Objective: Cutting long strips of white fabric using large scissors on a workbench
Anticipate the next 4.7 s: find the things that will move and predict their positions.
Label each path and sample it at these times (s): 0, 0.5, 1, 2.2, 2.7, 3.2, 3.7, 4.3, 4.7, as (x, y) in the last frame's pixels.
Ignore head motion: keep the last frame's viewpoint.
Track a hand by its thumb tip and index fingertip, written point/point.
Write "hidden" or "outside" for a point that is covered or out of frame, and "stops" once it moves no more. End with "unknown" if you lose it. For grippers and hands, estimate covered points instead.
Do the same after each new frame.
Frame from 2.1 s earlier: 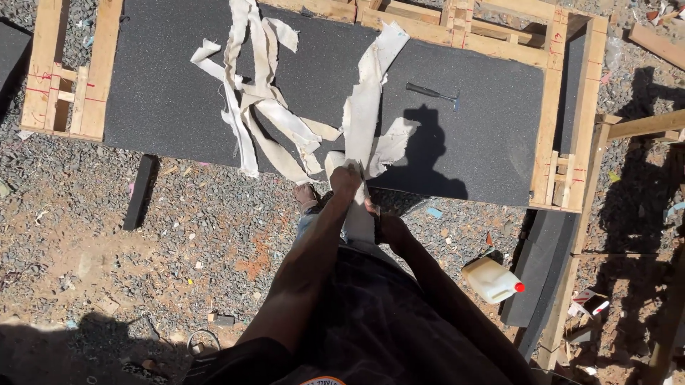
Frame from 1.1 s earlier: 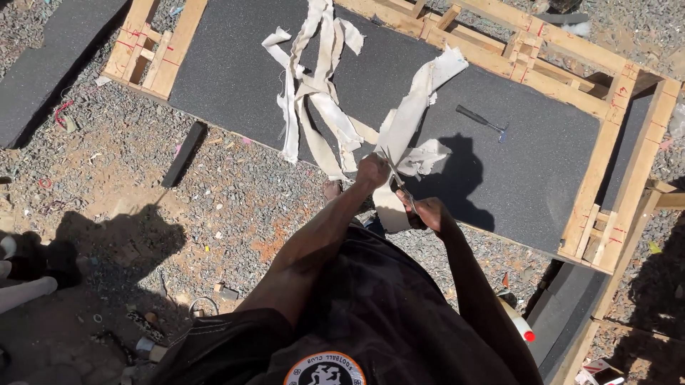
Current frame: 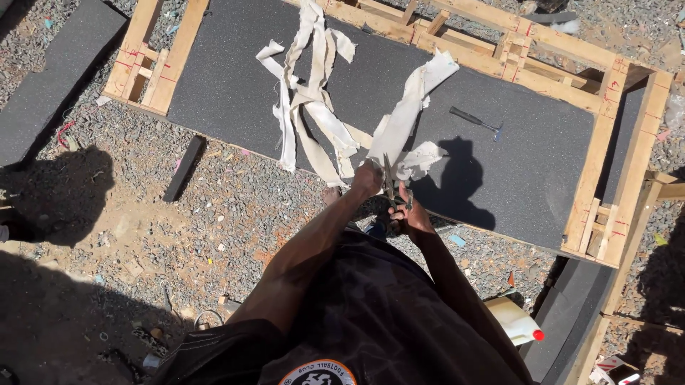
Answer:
left hand: (385, 171)/(376, 169) (390, 176)/(382, 179) (385, 176)/(378, 179) (390, 185)/(383, 180) (370, 167)/(378, 181) (385, 186)/(383, 186) (389, 187)/(382, 188) stops
right hand: (399, 181)/(387, 202) (398, 189)/(383, 216) (400, 180)/(389, 208) (405, 181)/(387, 213) (401, 193)/(388, 221) (399, 191)/(392, 213) (395, 211)/(393, 184) (411, 177)/(396, 174) (411, 168)/(395, 171)

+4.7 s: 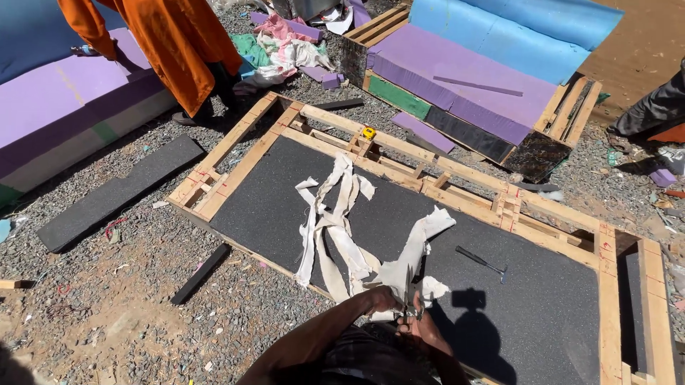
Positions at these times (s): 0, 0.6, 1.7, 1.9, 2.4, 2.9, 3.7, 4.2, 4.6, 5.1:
large metal scissors: (407, 304) (412, 296) (408, 334) (416, 344) outside outside outside (436, 324) (388, 311) (405, 327)
large white fabric piece: (407, 265) (405, 266) (402, 274) (404, 281) (418, 302) (458, 328) (551, 300) (480, 238) (443, 251) (425, 264)
left hand: (404, 310)/(396, 311) (398, 309)/(393, 308) (395, 324)/(390, 336) (399, 301)/(391, 313) (405, 318)/(401, 317) (441, 304)/(432, 305) (572, 236)/(546, 238) (459, 228)/(440, 238) (402, 284)/(394, 289) (361, 278)/(360, 280)
right hand: (421, 293)/(405, 296) (418, 288)/(411, 314) (400, 330)/(401, 339) (394, 365)/(398, 355) (450, 374)/(443, 377) outside (575, 376)/(569, 383) (431, 318)/(425, 325) (377, 305)/(378, 312) (399, 340)/(403, 349)

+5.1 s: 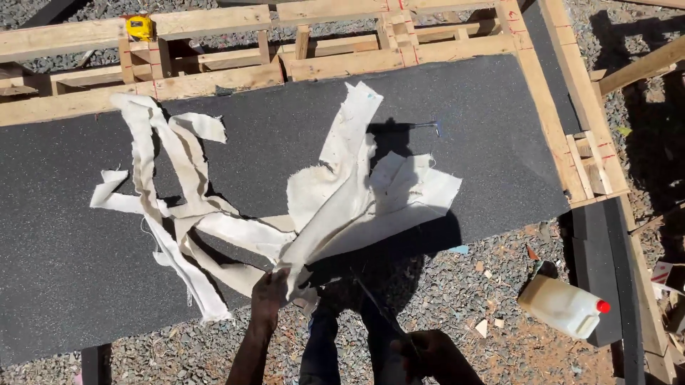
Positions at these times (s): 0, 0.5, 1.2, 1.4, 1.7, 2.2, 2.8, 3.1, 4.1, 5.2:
large metal scissors: (387, 319) (561, 55) (360, 339) (353, 329) (336, 298) (337, 289) (333, 285) (332, 281) (323, 265) (317, 249)
white fabric strip: hidden hidden hidden hidden hidden hidden hidden hidden (314, 283) (315, 300)
left hand: (288, 277)/(289, 277) (326, 276)/(330, 285) (324, 283)/(320, 297) (324, 286)/(321, 292) (336, 287)/(330, 303) (336, 293)/(330, 309) (332, 296)/(327, 313) (342, 301)/(335, 319) (334, 316)/(336, 330) (339, 343)/(348, 363)
right hand: (393, 347)/(406, 356) (615, 85)/(513, 120) (374, 365)/outside (361, 351)/(366, 384) (337, 307)/(350, 337) (337, 306)/(352, 328) (334, 298)/(346, 320) (335, 292)/(350, 314) (329, 272)/(338, 301) (321, 259)/(333, 281)

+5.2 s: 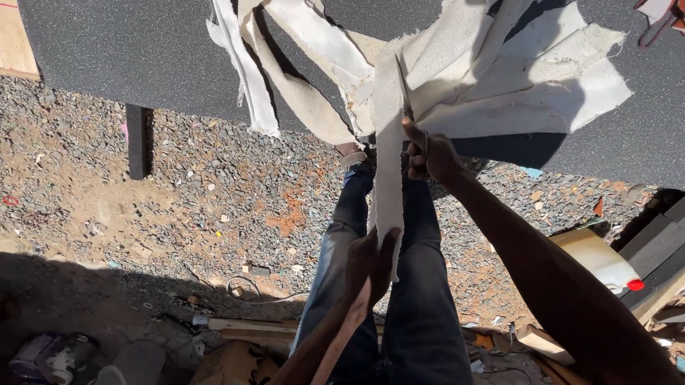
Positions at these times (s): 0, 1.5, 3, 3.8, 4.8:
large metal scissors: (408, 109) (387, 68) (434, 128) (498, 160) (545, 216)
large white fabric piece: (476, 70) (479, 60) (462, 92) hidden (568, 56)
white fabric strip: (389, 171) (358, 182) hidden hidden hidden
left hand: (400, 229)/(397, 247) (361, 273)/(361, 262) (307, 70)/(282, 75) unknown
right hand: (409, 123)/(407, 154) (386, 85)/(380, 80) (442, 142)/(425, 170) (492, 174)/(479, 198) (525, 232)/(529, 249)

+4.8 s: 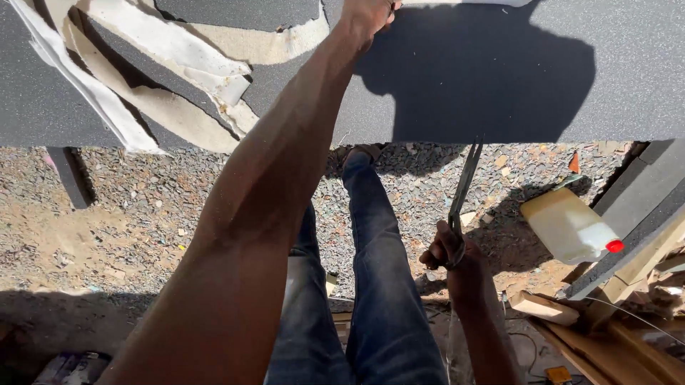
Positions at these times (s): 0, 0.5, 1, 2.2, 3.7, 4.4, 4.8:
large metal scissors: (459, 205) (458, 237) (464, 229) (383, 222) (376, 153) (345, 145) (325, 141)
large white fabric piece: (460, 2) hidden hidden (360, 62) outside outside (322, 2)
right hand: (438, 227)/(444, 246) (443, 254)/(431, 270) (444, 247)/(442, 271) (375, 238)/(377, 270) (388, 171)/(394, 199) (351, 160)/(362, 199) (327, 152)/(342, 190)

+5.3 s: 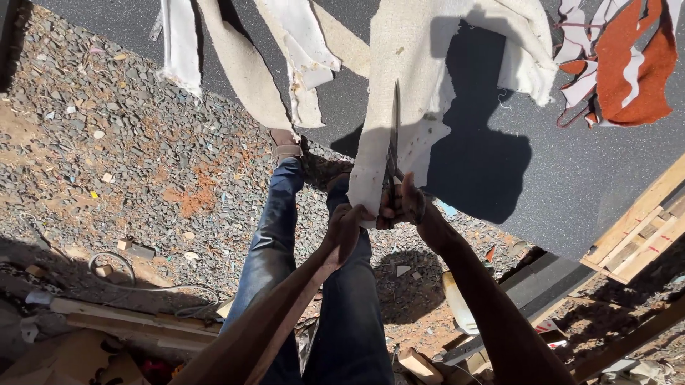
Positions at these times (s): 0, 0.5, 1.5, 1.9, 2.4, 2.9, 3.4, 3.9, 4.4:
large metal scissors: (393, 158) (386, 138) (388, 110) (382, 92) (389, 85) (384, 117) (386, 125) (376, 121) (374, 111)
large white fabric piece: (420, 64) (409, 63) (400, 63) (402, 60) (409, 58) (404, 66) (403, 78) (391, 80) (393, 78)
left hand: (372, 210)/(364, 228) (374, 218)/(365, 231) (373, 222)/(370, 239) (370, 237)/(368, 253) (363, 265)/(356, 278) (342, 283)/(332, 281) (382, 57)/(379, 71) (375, 80)/(349, 90) (372, 84)/(339, 88)
right hand: (408, 168)/(381, 203) (403, 147)/(380, 186) (399, 116)/(386, 150) (392, 98)/(378, 136) (394, 99)/(372, 135) (384, 130)/(380, 164) (390, 148)/(387, 185) (383, 132)/(368, 167) (382, 126)/(375, 162)

